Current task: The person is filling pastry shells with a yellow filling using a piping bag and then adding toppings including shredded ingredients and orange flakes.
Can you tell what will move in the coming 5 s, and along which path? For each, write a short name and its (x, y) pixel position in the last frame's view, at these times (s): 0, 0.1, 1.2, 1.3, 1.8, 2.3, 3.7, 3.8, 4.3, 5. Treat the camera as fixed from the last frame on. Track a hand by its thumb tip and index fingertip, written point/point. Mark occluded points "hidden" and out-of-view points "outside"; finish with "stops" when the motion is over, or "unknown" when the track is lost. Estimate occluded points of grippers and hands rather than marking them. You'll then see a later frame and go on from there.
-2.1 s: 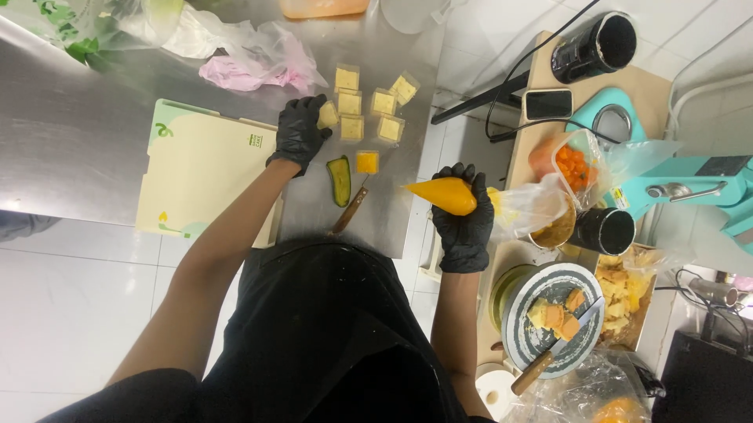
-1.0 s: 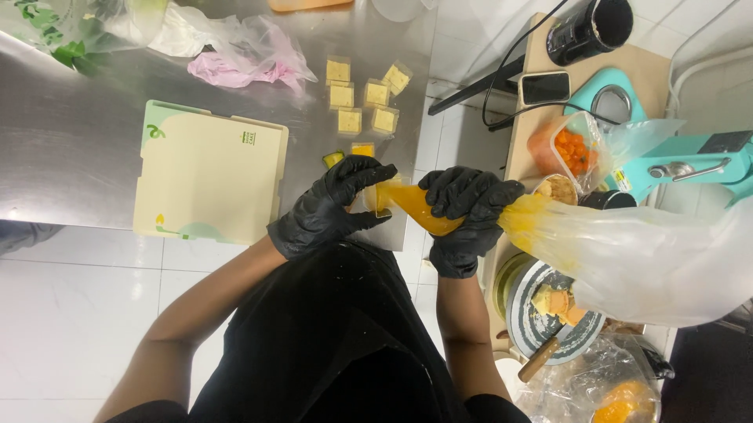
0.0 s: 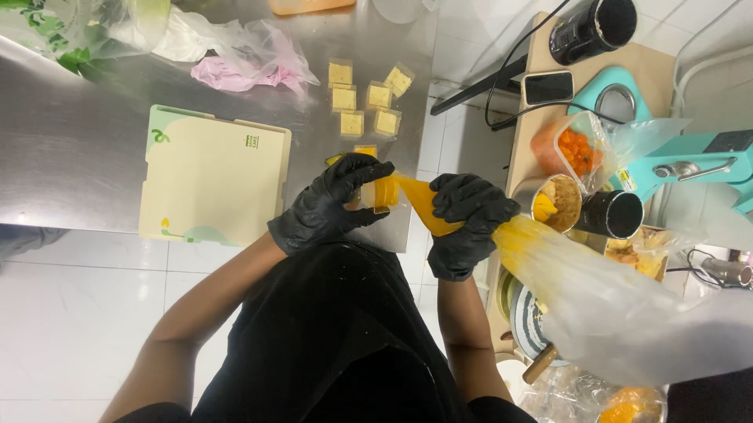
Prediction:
piping bag of yellow filling: (445, 211) (463, 202) (481, 193) (490, 194) (510, 213) (491, 235) (466, 253) (469, 250) (514, 227) (466, 218)
clear square dessert cup: (384, 192) (362, 171) (309, 131) stops
clear square dessert cup: (352, 123) (352, 123) (389, 173) (389, 179) (395, 192) (414, 214) (422, 214) (425, 217) (374, 167) (333, 145)
left hand: (383, 214)/(390, 167) (364, 196)/(365, 152) (378, 188)/(379, 165) (381, 201)/(380, 187) (386, 210)/(381, 200) (399, 241)/(411, 184) (389, 240)/(403, 197) (391, 239)/(405, 199) (363, 187)/(357, 146) (330, 156)/(328, 124)
right hand: (517, 211)/(465, 213) (549, 199)/(499, 205) (542, 157)/(527, 183) (558, 158)/(542, 183) (585, 162)/(565, 201) (597, 216)/(536, 242) (520, 258)/(470, 273) (524, 258)/(472, 270) (582, 208)/(556, 238) (496, 187)/(484, 200)

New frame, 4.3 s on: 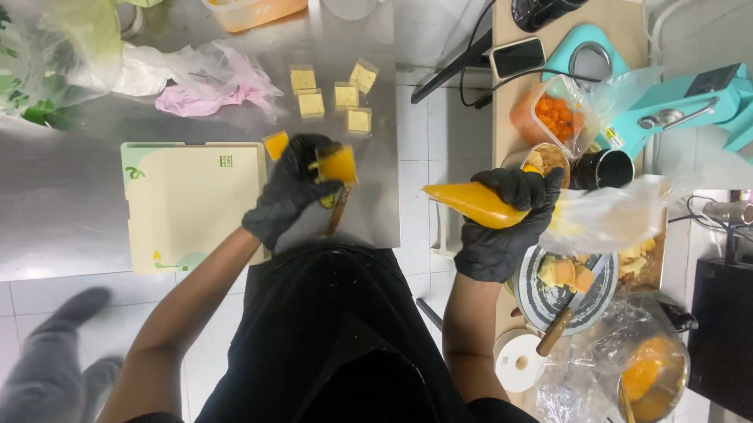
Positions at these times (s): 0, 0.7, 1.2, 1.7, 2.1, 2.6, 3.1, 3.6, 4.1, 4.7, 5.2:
piping bag of yellow filling: (486, 204) (442, 202) (265, 154) (146, 151) (113, 124) stops
clear square dessert cup: (337, 166) (309, 149) (316, 139) (325, 126) stops
plastic tub of orange flakes: (255, 12) (255, 12) (255, 12) outside (237, 7) (335, 144) (329, 162) (320, 157) (306, 130) (294, 134) (235, 127)
small white plastic spoon: hidden hidden outside outside (203, 4) (249, 50) (295, 96) (340, 142) (346, 120) (327, 142) (349, 127)
left hand: (341, 186)/(329, 146) (311, 161)/(303, 128) (265, 139)/(273, 126) (137, 142)/(151, 140) (222, 111)/(204, 84) (314, 170)/(282, 117) (315, 181)/(282, 134) (312, 174)/(281, 128) (321, 175)/(253, 116) (302, 163)/(237, 126) (242, 154)/(184, 131)
right hand: (562, 173)/(540, 207) (476, 166)/(466, 180) (288, 137)/(278, 115) (311, 10)/(310, 10) (312, 69)/(291, 60) (306, 181)/(304, 156) (326, 203)/(310, 191) (348, 150)/(340, 136) (365, 133)/(365, 119) (355, 139)/(347, 140) (377, 129)/(371, 127)

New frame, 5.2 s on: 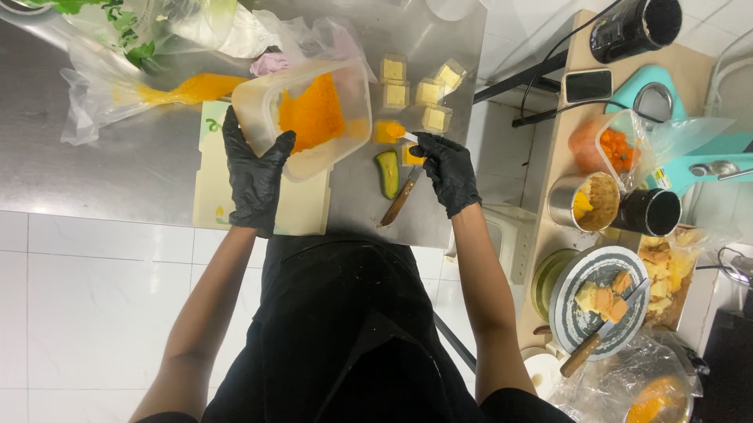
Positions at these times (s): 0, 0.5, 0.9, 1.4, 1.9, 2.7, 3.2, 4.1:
plastic tub of orange flakes: (306, 115) (289, 112) (317, 121) (319, 127) (273, 116) (341, 135) (338, 137) (305, 147)
small white plastic spoon: (404, 134) (397, 129) (368, 128) (341, 137) (371, 121) (363, 140) (389, 144) (394, 166)
left hand: (294, 139)/(243, 103) (270, 137)/(218, 103) (302, 148)/(242, 108) (310, 157)/(246, 113) (259, 146)/(200, 113) (331, 178)/(264, 118) (317, 159)/(274, 116) (262, 160)/(243, 130)
right hand: (425, 140)/(418, 136) (412, 135)/(408, 129) (391, 132)/(383, 127) (364, 134)/(355, 134) (385, 122)/(381, 118) (373, 137)/(366, 137) (413, 146)/(404, 142) (420, 177)/(412, 162)

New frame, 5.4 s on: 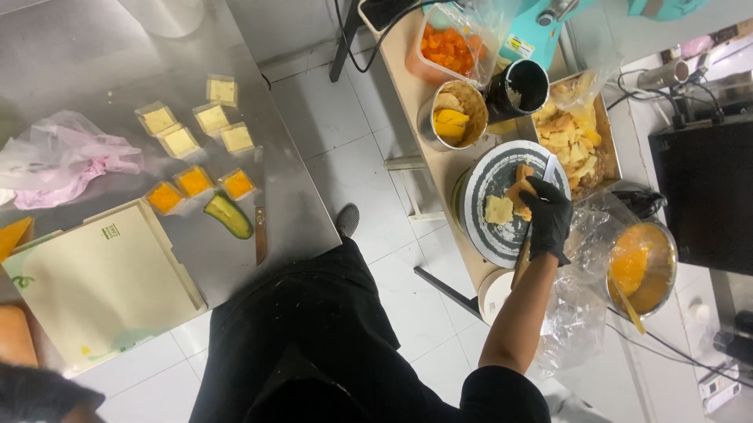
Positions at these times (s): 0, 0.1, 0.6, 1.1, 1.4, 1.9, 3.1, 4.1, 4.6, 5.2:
clear square dessert cup: (238, 184) (238, 184) (233, 220) (237, 214) (239, 214) (233, 214) (243, 208) (232, 233) (241, 247) (251, 274)
plastic tub of orange flakes: (14, 336) outside stops
brown-topped sponge cake square: (519, 195) (504, 180) (191, 228) (182, 234) (189, 233) (186, 232) (195, 225) (147, 269) (162, 283) (173, 306)
left hand: (28, 324)/outside (66, 296)/(10, 298) (247, 237)/(203, 184) (250, 227)/(210, 176) (250, 227)/(211, 178) (251, 229)/(212, 180) (248, 224)/(235, 201) (239, 257)/(224, 240) (247, 267)/(227, 245) (264, 290)/(239, 248)
right hand: (522, 194)/(530, 180) (509, 184)/(518, 166) (234, 210)/(226, 194) (237, 211)/(225, 200) (240, 210)/(234, 201) (251, 210)/(237, 205) (252, 208)/(248, 197) (239, 216)/(237, 212) (251, 239)/(231, 214) (254, 274)/(238, 235)

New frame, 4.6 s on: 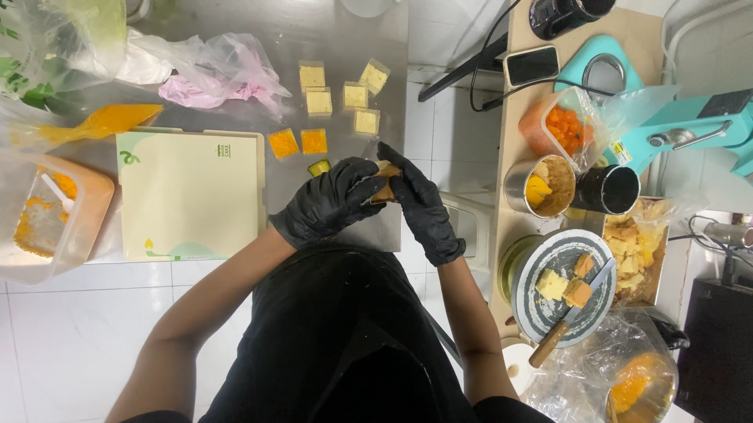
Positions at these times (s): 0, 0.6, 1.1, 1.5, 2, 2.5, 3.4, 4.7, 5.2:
clear square dessert cup: (313, 141) (313, 141) (313, 141) (313, 141) (313, 141) (313, 141) (313, 141) hidden (327, 112)
clear square dessert cup: (382, 183) (396, 212) (402, 216) (397, 214) (395, 203) (391, 189) (384, 190) (360, 130) (360, 130)
brown-topped sponge cake square: (385, 184) (401, 211) (407, 214) (405, 212) (401, 202) (395, 190) (385, 187) (360, 129) (360, 129)
brown-topped sponge cake square: (576, 293) (576, 293) (576, 293) (576, 293) (576, 293) (576, 293) (576, 293) (578, 275) (579, 270)
left hand: (375, 203)/(376, 176) (389, 231)/(401, 185) (403, 242)/(414, 188) (393, 239)/(408, 183) (393, 228)/(402, 181) (394, 210)/(392, 166) (388, 185)/(390, 181) (341, 143)/(342, 90) (319, 136)/(309, 91)
right hand: (392, 181)/(386, 150) (405, 214)/(397, 173) (400, 231)/(395, 182) (413, 224)/(407, 185) (415, 194)/(409, 177) (414, 192)/(407, 181) (404, 196)/(403, 177) (541, 265)/(565, 265) (565, 273)/(574, 267)

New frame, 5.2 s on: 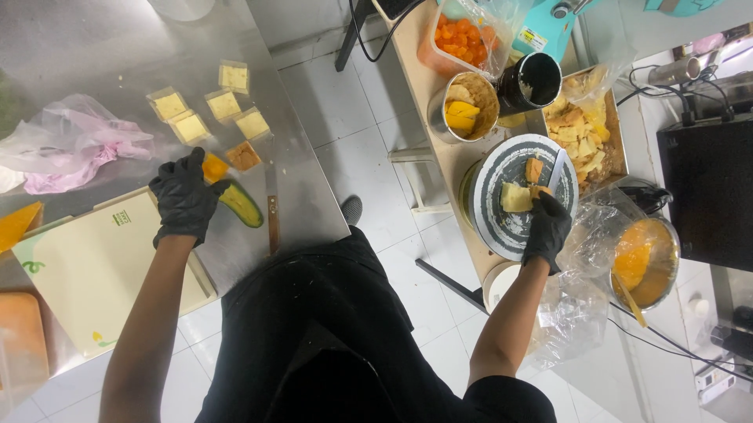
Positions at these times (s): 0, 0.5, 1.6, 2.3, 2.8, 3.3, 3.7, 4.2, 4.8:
clear square dessert cup: (213, 168) (205, 162) (313, 224) (283, 215) (292, 220) (306, 235) (311, 232) (309, 225) (293, 202)
brown-topped sponge cake square: (540, 194) (542, 194) (326, 222) (301, 207) (309, 214) (326, 227) (325, 226) (320, 220) (291, 203)
left hand: (231, 188)/(198, 153) (228, 174)/(192, 141) (341, 244)/(325, 194) (324, 227)/(291, 184) (327, 236)/(298, 185) (336, 256)/(317, 197) (331, 255)/(323, 199) (332, 249)/(316, 197) (306, 218)/(294, 190)
right hand: (529, 203)/(536, 192) (533, 196)/(550, 192) (333, 223)/(325, 191) (315, 224)/(306, 192) (333, 222)/(321, 203) (356, 241)/(336, 223) (363, 226)/(353, 188) (344, 225)/(334, 189) (497, 168)/(494, 161)

